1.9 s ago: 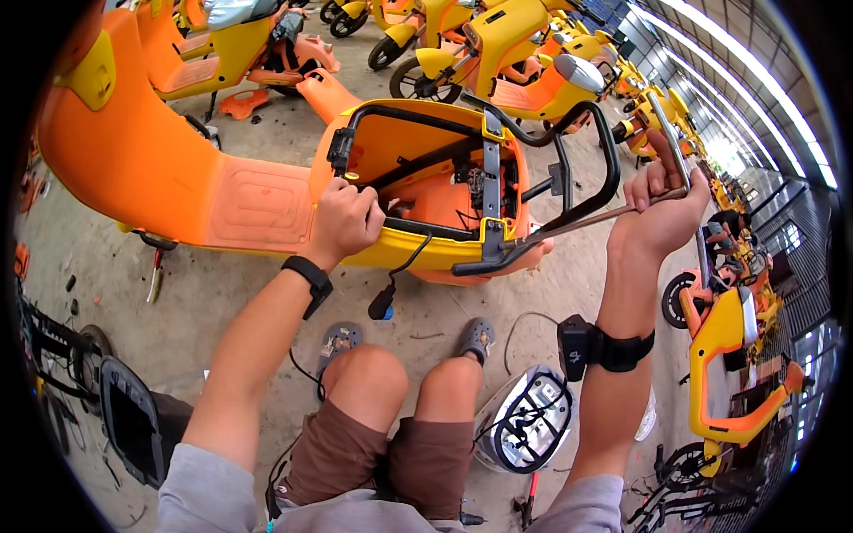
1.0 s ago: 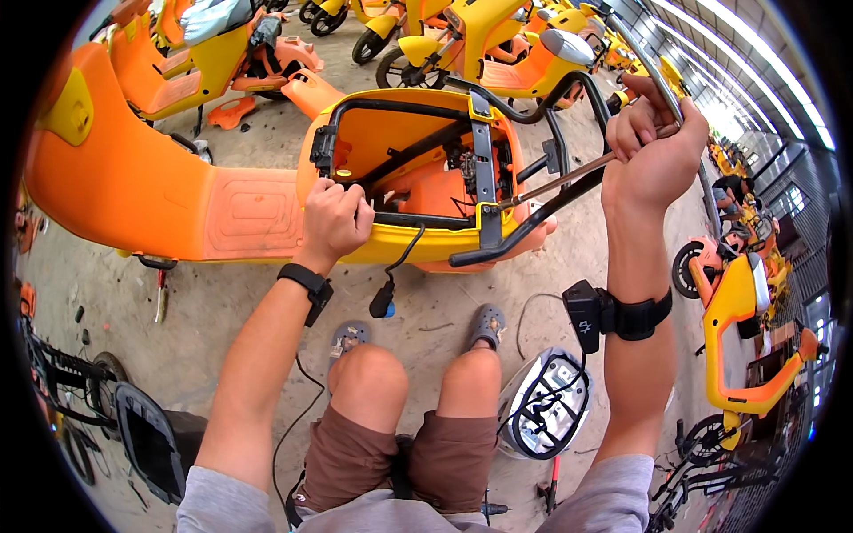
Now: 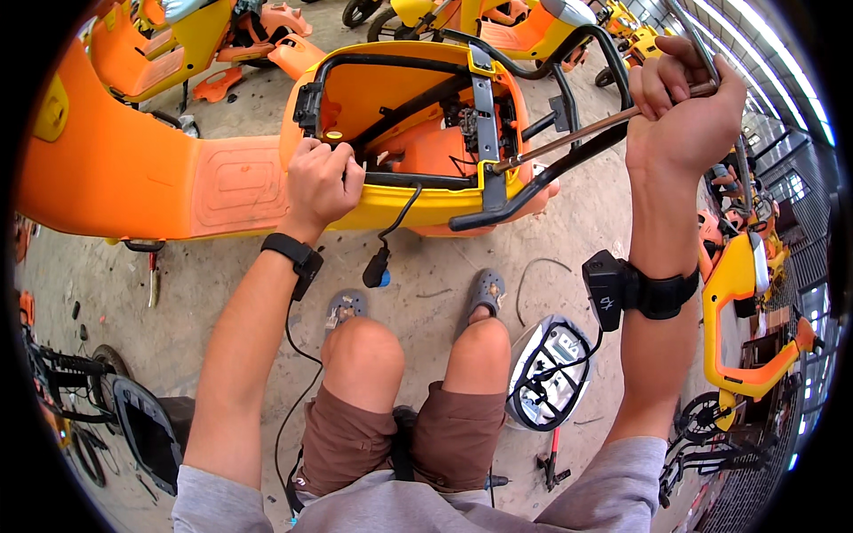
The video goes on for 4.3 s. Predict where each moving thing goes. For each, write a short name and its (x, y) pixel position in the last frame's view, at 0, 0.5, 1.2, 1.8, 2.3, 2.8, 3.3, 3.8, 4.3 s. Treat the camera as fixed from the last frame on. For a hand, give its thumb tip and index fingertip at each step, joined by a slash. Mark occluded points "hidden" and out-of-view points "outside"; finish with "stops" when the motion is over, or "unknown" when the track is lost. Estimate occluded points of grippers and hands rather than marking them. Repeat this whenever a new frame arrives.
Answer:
metal T-handle socket wrench: (606, 123) (600, 116) (593, 90) (630, 113) (619, 161) (588, 144) (645, 93) (617, 98) (599, 111)
left hand: (351, 158)/(347, 165) (351, 156)/(347, 163) (348, 158)/(345, 165) (383, 91)/(396, 57) (710, 172)/(712, 131) (722, 164)/(701, 105) (709, 69)/(690, 61) (643, 46)/(662, 40) (671, 53)/(642, 22)
right hand: (715, 61)/(656, 34) (701, 47)/(648, 41) (679, 7)/(655, 5) (677, 19)/(662, 70) (687, 27)/(649, 4) (686, 129)/(698, 88) (713, 129)/(710, 96) (719, 103)/(704, 80) (615, 65)/(679, 30)

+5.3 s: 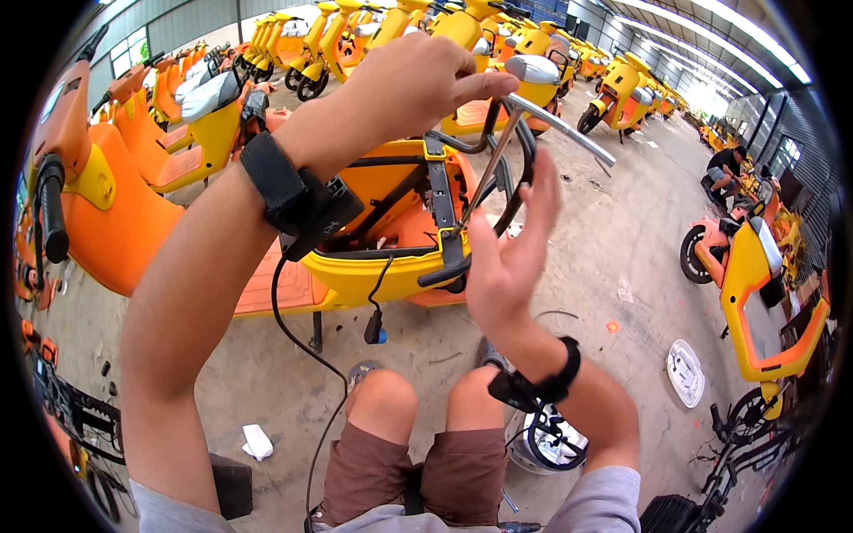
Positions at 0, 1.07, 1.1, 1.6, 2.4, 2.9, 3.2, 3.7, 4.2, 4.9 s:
metal T-handle socket wrench: (496, 157) (480, 173) (485, 168) (495, 157) (479, 167) (478, 155) (489, 150) (506, 163) (506, 158) (482, 163)
left hand: (508, 91)/(463, 91) (464, 218)/(465, 205) (466, 215)/(466, 206) (467, 218)/(462, 211) (357, 228)/(344, 242) (357, 230)/(344, 243) (359, 230)/(345, 242) (335, 190)/(337, 208) (366, 205)/(362, 227) (365, 207)/(361, 229)
right hand: (482, 216)/(540, 153) (482, 110)/(485, 126) (482, 110)/(482, 127) (516, 113)/(510, 59) (483, 82)/(472, 42) (480, 72)/(489, 29) (516, 81)/(517, 46) (534, 109)/(556, 50) (528, 94)/(549, 49) (509, 98)/(483, 65)

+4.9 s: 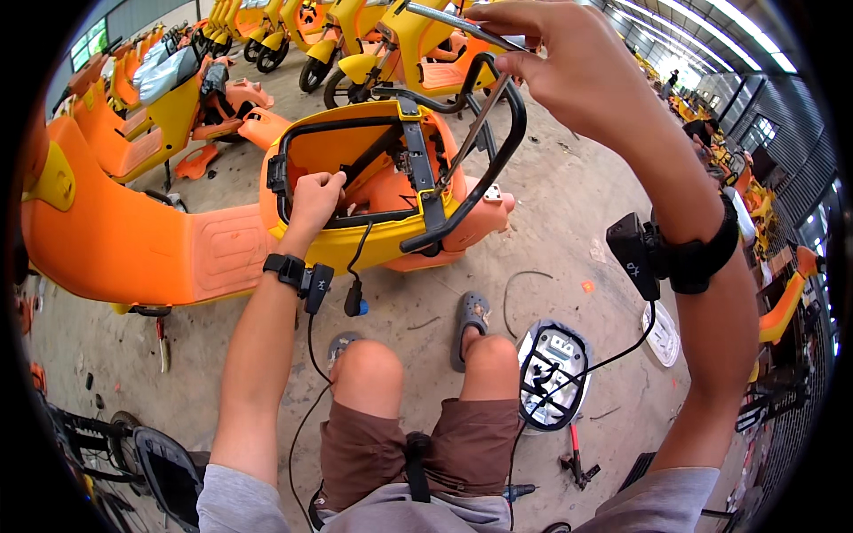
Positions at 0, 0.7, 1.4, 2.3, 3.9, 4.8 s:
metal T-handle socket wrench: (481, 120) (481, 129) (483, 127) (504, 131) (545, 376) (558, 383)
left hand: (342, 171)/(339, 195) (350, 172)/(345, 193) (349, 173)/(345, 194) (350, 175)/(346, 196) (369, 184)/(351, 220) (422, 226)/(422, 245)
right hand: (514, 55)/(486, 20) (522, 46)/(508, 31) (503, 66)/(503, 65) (548, 94)/(531, 59) (526, 403)/(530, 388) (361, 387)/(337, 393)

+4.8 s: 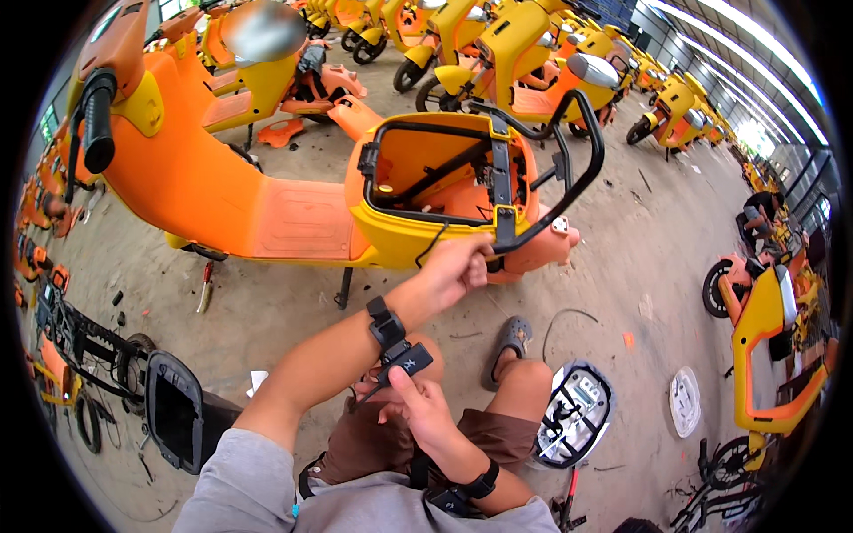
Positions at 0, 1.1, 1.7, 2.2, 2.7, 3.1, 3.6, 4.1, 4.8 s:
left hand: (487, 237)/(484, 254) (518, 377)/(512, 379) (513, 400)/(508, 399) (495, 238)/(503, 219) (494, 216)/(504, 206) stops
right hand: (395, 369)/(369, 371) (572, 272)/(558, 272) (527, 259)/(514, 269) (535, 258)/(520, 263) (521, 253)/(506, 257) (519, 252)/(504, 257) (516, 253)/(501, 259) (508, 255)/(495, 262) (504, 252)/(488, 257)

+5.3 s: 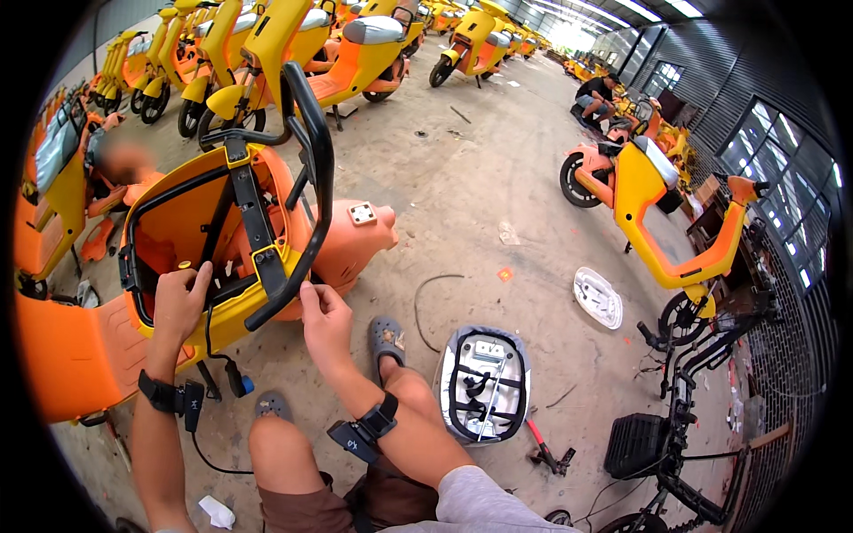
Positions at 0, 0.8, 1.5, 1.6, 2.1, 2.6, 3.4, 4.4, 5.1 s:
metal T-handle socket wrench: (492, 393) (492, 393) (492, 393) (492, 393) (492, 393) (492, 393) (489, 407) (425, 233) (373, 160)
left hand: (208, 266)/(201, 280) (217, 265)/(206, 286) (219, 264)/(213, 281) (213, 263)/(206, 280) (202, 272)/(191, 284) (187, 276)/(170, 287) (187, 289)/(179, 307) (184, 303)/(176, 317) (183, 305)/(175, 318)
right hand: (307, 281)/(298, 292) (274, 253)/(284, 246) (341, 258)/(338, 250) (403, 282)/(401, 276) (507, 390)/(508, 388) (511, 436)/(509, 431) (490, 431)/(496, 423) (475, 180)/(459, 132) (351, 62)/(343, 47)

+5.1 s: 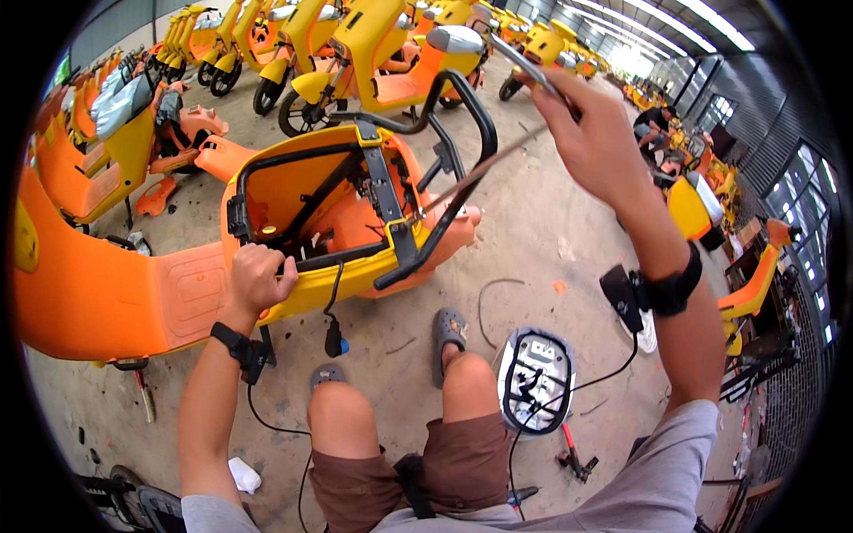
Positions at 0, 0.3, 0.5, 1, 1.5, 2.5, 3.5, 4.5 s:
metal T-handle socket wrench: (496, 160) (468, 139) (439, 149) (421, 167) (434, 129) (432, 152) (459, 120) (446, 132)
right hand: (539, 90)/(524, 74) (486, 75)/(492, 52) (451, 65)/(469, 32) (436, 46)/(454, 27) (471, 51)/(464, 12) (463, 56)/(454, 34) (500, 68)/(476, 27) (455, 46)/(458, 22)

